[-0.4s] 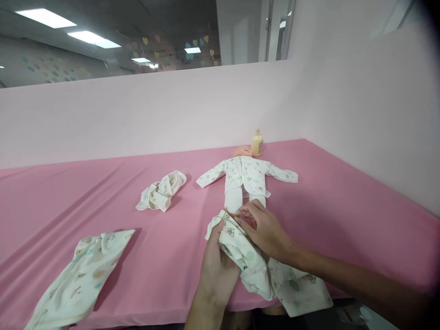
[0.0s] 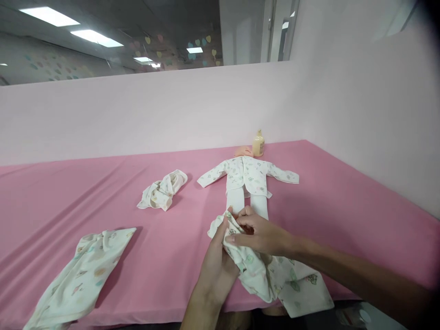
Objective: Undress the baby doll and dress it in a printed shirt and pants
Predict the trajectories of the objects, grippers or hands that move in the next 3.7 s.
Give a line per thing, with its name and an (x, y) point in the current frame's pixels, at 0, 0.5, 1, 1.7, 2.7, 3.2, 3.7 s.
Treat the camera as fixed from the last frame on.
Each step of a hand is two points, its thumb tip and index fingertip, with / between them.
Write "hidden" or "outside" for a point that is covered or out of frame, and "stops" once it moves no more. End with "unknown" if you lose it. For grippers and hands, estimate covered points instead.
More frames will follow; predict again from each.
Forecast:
white pants with green print: (260, 268) (259, 275) (259, 265) (262, 255) (281, 271) (267, 244) (265, 230)
left hand: (230, 220)/(237, 212) (236, 219)/(244, 212) (233, 224)/(245, 228) (233, 237)/(226, 235) (267, 231)/(257, 225) (244, 201)/(236, 208) (255, 184)/(251, 193)
right hand: (229, 239)/(247, 241) (233, 251)/(235, 243) (242, 232)/(239, 229) (245, 213)/(243, 208) (307, 278)/(316, 291) (338, 298)/outside (311, 313)/outside

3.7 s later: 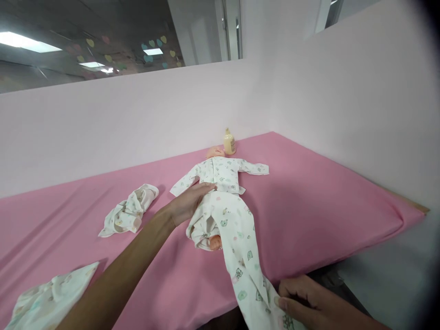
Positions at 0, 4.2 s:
white pants with green print: (232, 231) (246, 227)
left hand: (217, 188)/(216, 197) (248, 214)/(243, 226)
right hand: (279, 300)/(289, 317) (260, 215)/(255, 219)

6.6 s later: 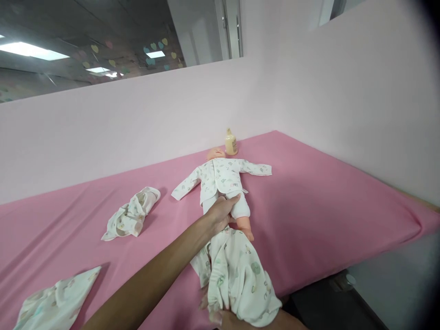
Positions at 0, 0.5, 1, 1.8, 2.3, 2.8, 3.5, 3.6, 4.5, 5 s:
white pants with green print: hidden hidden (247, 258) (249, 254) (240, 243) (239, 235) (248, 234) (247, 233) (241, 221) (242, 221)
left hand: (243, 195)/(240, 198) (246, 195)/(243, 200) (245, 198)/(243, 202) (245, 199)/(239, 197) (244, 205)/(239, 202) (243, 250)/(242, 218) (243, 238)/(245, 231) (238, 237)/(241, 231) (237, 224)/(241, 226) (238, 226)/(241, 227)

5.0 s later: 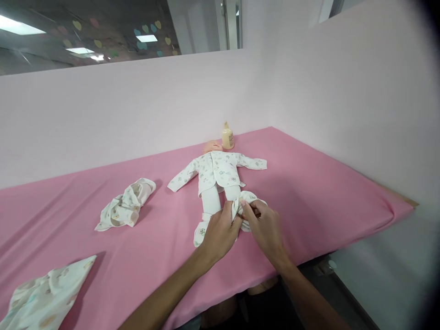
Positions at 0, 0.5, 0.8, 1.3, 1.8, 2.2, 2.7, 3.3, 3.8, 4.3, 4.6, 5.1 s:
white pants with green print: (239, 209) (240, 210) (234, 211) (226, 219) (224, 214) (228, 208) stops
white long-sleeved shirt with green print: (218, 168) (218, 168) (218, 168) (218, 168) (218, 168) (218, 168) (218, 168) (216, 162) (214, 162) (213, 157) stops
left hand: (236, 214)/(237, 215) (231, 215)/(236, 209) (228, 205)/(232, 196) (198, 221)/(202, 214) (199, 200)/(199, 205) (198, 186)/(198, 193) (203, 194)/(200, 186) (194, 167)/(194, 173) (206, 186)/(205, 178) (194, 171)/(195, 177) (194, 167)/(196, 173) (199, 183)/(200, 186)
right hand: (245, 202)/(247, 216) (262, 218)/(261, 213) (248, 216)/(248, 210) (257, 191)/(246, 190) (244, 197)/(244, 197) (242, 179)/(240, 180) (240, 174)/(235, 170) (234, 153)/(239, 159) (233, 158)/(235, 162) (227, 156)/(226, 159) (228, 157)/(224, 156) (238, 173)/(236, 173)

